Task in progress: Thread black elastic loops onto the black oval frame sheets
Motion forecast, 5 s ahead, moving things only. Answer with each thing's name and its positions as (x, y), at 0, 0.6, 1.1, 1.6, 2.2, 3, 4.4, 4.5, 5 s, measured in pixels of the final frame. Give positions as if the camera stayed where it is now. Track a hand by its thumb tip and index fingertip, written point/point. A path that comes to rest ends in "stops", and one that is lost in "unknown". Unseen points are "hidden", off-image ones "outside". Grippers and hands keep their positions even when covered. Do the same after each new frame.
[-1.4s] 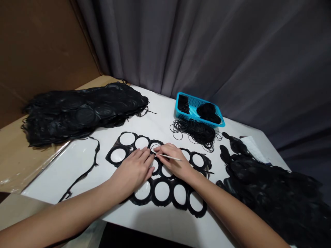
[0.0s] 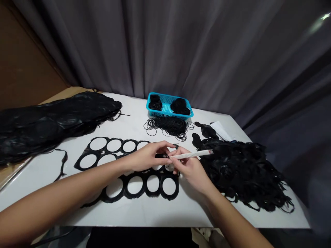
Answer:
white flat picking tool: (191, 154) (201, 156) (193, 157) (192, 170) (188, 175) (212, 159) (207, 157) (204, 155) (177, 165)
bunch of thin black elastic loops: (168, 158) (174, 156) (179, 152) (179, 162) (175, 163) (192, 159) (188, 158) (185, 158) (162, 163)
left hand: (172, 161)/(176, 150) (178, 159)/(175, 157) (179, 146)/(172, 153) (162, 187)/(167, 173) (161, 187)/(168, 174) (164, 206)/(169, 195) (158, 220)/(173, 207) (157, 221)/(174, 207) (154, 191)/(156, 174)
right hand: (170, 156)/(172, 160) (177, 153)/(182, 159) (185, 159)/(190, 162) (175, 169)/(177, 174) (173, 172)/(174, 177) (191, 160)/(197, 166) (190, 155)/(195, 162) (184, 156)/(192, 161) (161, 167)/(166, 172)

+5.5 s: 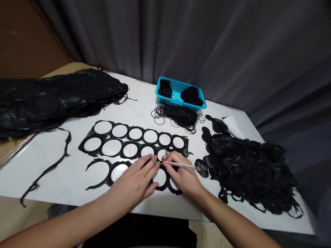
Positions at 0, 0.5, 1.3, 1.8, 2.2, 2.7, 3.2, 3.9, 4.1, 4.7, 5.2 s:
white flat picking tool: (179, 165) (208, 135) (164, 155) (161, 162) (161, 168) (211, 134) (198, 146) (184, 156) (219, 140) (185, 187) (180, 200)
bunch of thin black elastic loops: (167, 156) (192, 134) (148, 154) (148, 154) (152, 148) (188, 135) (176, 152) (168, 161) (201, 135) (167, 178) (163, 177)
left hand: (158, 181)/(160, 164) (157, 180)/(160, 165) (141, 178)/(144, 164) (140, 177)/(145, 164) (139, 176)/(144, 165) (138, 177)/(144, 164) (143, 170)/(148, 159) (162, 153)/(164, 141) (99, 73)/(116, 80) (150, 212)/(157, 193) (150, 208)/(156, 191)
right hand: (165, 163)/(166, 169) (191, 132)/(194, 138) (148, 159)/(152, 164) (147, 162)/(148, 167) (157, 153)/(154, 157) (189, 132)/(194, 138) (180, 146)/(182, 148) (176, 161)/(180, 160) (202, 136)/(208, 138) (164, 187)/(166, 194) (163, 191)/(164, 197)

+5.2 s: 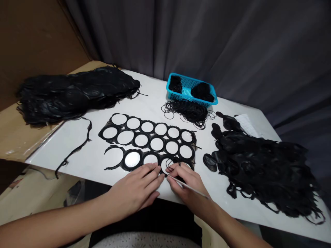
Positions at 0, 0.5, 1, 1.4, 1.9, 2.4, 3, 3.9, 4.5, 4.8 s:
white flat picking tool: (186, 186) (179, 211) (205, 142) (178, 158) (169, 174) (168, 186) (194, 132) (152, 157) (149, 159) (148, 165)
bunch of thin black elastic loops: (171, 165) (171, 167) (179, 146) (157, 159) (154, 163) (151, 164) (173, 133) (131, 162) stops
left hand: (158, 190)/(164, 177) (157, 187)/(164, 177) (153, 188)/(162, 178) (142, 187)/(148, 176) (142, 187)/(149, 175) (141, 185)/(149, 176) (141, 185)/(147, 176) (122, 184)/(128, 175) stops
right hand: (170, 176)/(171, 181) (172, 177)/(167, 181) (183, 143)/(190, 149) (155, 162)/(163, 166) (152, 173)/(154, 177) (151, 177)/(147, 178) (177, 130)/(182, 136) (132, 164)/(140, 166) (131, 166)/(138, 170) (132, 170)/(135, 174)

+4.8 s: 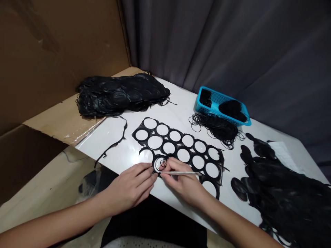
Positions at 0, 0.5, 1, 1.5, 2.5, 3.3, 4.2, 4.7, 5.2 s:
white flat picking tool: (180, 173) (170, 198) (216, 140) (198, 137) (183, 155) (231, 139) (242, 154) (214, 149) (207, 155)
bunch of thin black elastic loops: (162, 164) (161, 163) (194, 137) (178, 142) (169, 145) (215, 130) (209, 154) (187, 150) (183, 157)
left hand: (152, 183)/(159, 176) (152, 182)/(158, 177) (151, 182)/(158, 177) (163, 166)/(168, 154) (163, 165)/(166, 154) (162, 160)/(165, 157) (207, 152)/(206, 134) (192, 146)/(190, 136) (183, 151)/(183, 135)
right hand: (163, 173)/(167, 178) (168, 175)/(158, 177) (199, 135)/(204, 143) (178, 139)/(185, 144) (169, 152)/(173, 157) (212, 133)/(215, 140) (223, 155)/(222, 159) (192, 151)/(196, 156) (195, 164)/(195, 164)

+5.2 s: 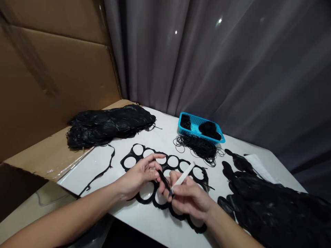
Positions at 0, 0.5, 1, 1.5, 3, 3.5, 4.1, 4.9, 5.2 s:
white flat picking tool: (184, 176) (150, 156) (142, 162) (152, 143) (221, 171) (219, 172) (217, 219) (208, 109) (188, 118)
bunch of thin black elastic loops: (165, 180) (138, 161) (134, 164) (149, 141) (191, 173) (191, 175) (189, 170) (196, 118) (184, 120)
left hand: (164, 174)/(166, 159) (120, 175)/(125, 170) (120, 181)/(126, 173) (120, 179)/(126, 174) (194, 168)/(194, 163) (192, 166)/(194, 162) (187, 162)/(187, 166) (176, 160)/(179, 163) (175, 163)/(178, 163)
right hand: (172, 186)/(176, 186) (135, 161)/(141, 163) (129, 167)/(131, 171) (148, 145)/(148, 149) (210, 173)/(211, 174) (206, 175)/(211, 179) (204, 188)/(200, 197) (197, 117)/(201, 118) (184, 121)/(185, 122)

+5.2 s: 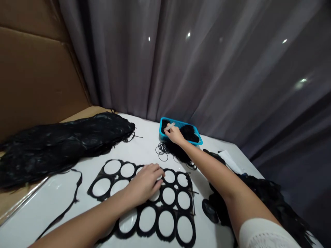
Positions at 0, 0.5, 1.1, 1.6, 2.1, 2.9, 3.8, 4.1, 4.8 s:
white flat picking tool: (170, 127) (195, 154) (202, 180) (202, 183) (210, 164) (209, 203) (226, 187) (218, 225) (215, 240)
few thin black elastic loops: hidden hidden (187, 176) (188, 175) (200, 165) (192, 195) (204, 186) (197, 220) (195, 222)
left hand: (161, 179)/(164, 178) (166, 186)/(168, 168) (182, 206)/(185, 185) (182, 208)/(185, 186) (184, 207)/(187, 185) (179, 231)/(186, 209) (180, 237)/(187, 216) outside/(188, 242) outside/(188, 243)
right hand: (165, 130)/(167, 131) (181, 155)/(182, 156) (189, 180)/(189, 182) (189, 181)/(191, 185) (205, 166)/(206, 166) (191, 203)/(195, 209) (209, 183)/(213, 191) (198, 227)/(202, 233) (196, 237)/outside

